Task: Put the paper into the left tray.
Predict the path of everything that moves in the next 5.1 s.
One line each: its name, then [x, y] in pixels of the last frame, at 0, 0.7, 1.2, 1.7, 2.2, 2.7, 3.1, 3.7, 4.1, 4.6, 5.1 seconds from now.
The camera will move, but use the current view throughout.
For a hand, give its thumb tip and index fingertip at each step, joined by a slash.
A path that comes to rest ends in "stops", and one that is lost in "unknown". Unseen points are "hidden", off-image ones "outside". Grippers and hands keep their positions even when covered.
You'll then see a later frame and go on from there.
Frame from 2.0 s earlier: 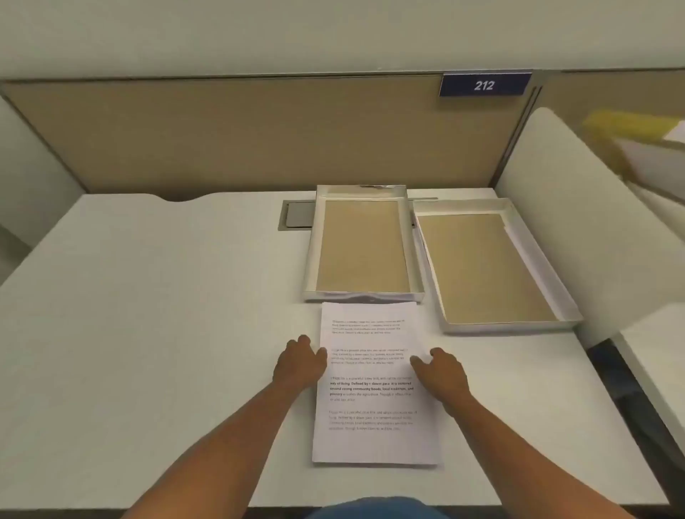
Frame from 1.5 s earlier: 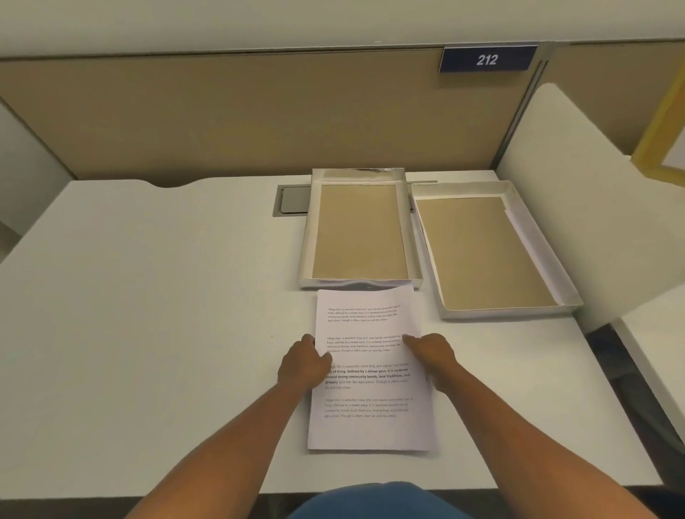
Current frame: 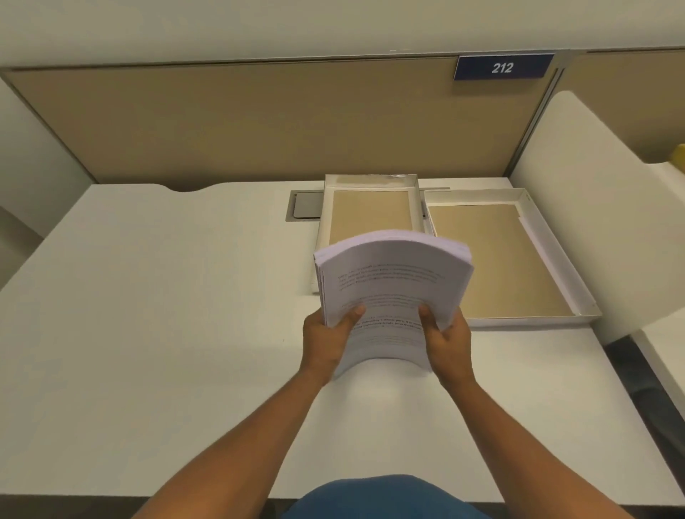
stack of printed white paper: [390, 301] [393, 316] [379, 264] [373, 218] [370, 228] [373, 228] [373, 228] [372, 227] [371, 227] [369, 237] [371, 239]
left hand: [362, 308]/[356, 301] [361, 345]/[359, 333] [358, 300]/[349, 287] [358, 241]/[350, 236] [356, 248]/[348, 242] [357, 249]/[345, 234] [356, 256]/[333, 247] [344, 275]/[332, 256] [344, 273]/[329, 263] [359, 273]/[326, 262] [344, 210]/[327, 195]
right hand: [422, 306]/[424, 294] [414, 353]/[418, 337] [403, 303]/[407, 290] [395, 239]/[400, 238] [391, 243]/[398, 245] [394, 241]/[408, 245] [390, 268]/[414, 231] [399, 274]/[408, 230] [397, 275]/[406, 233] [395, 276]/[412, 237] [405, 206]/[408, 201]

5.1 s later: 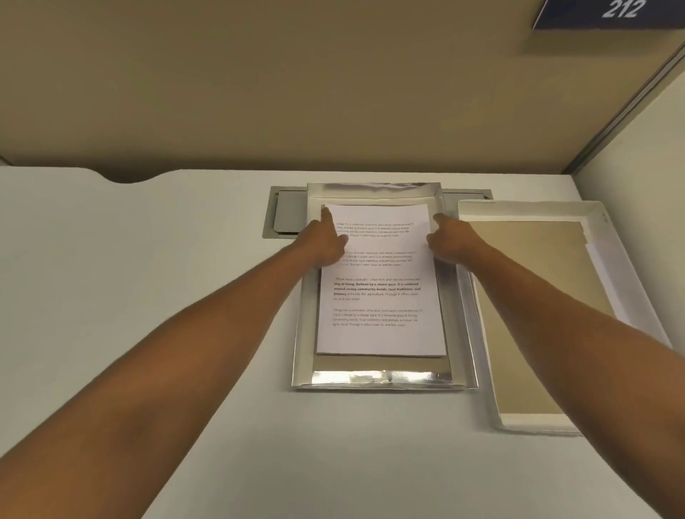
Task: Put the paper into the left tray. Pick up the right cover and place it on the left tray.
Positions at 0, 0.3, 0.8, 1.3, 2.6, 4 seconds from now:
white box lid with floral patches: [562, 305] [562, 305] [562, 305] [570, 305] [489, 195] [382, 248]
left hand: [344, 235]/[320, 207] [332, 222]/[321, 192] [325, 220]/[325, 212] [335, 226]/[317, 214] [375, 279]/[365, 254] [286, 278]/[299, 308]
right hand: [433, 235]/[436, 222] [430, 215]/[432, 202] [425, 216]/[420, 207] [455, 231]/[449, 229] [621, 258]/[607, 256] [464, 284]/[475, 278]

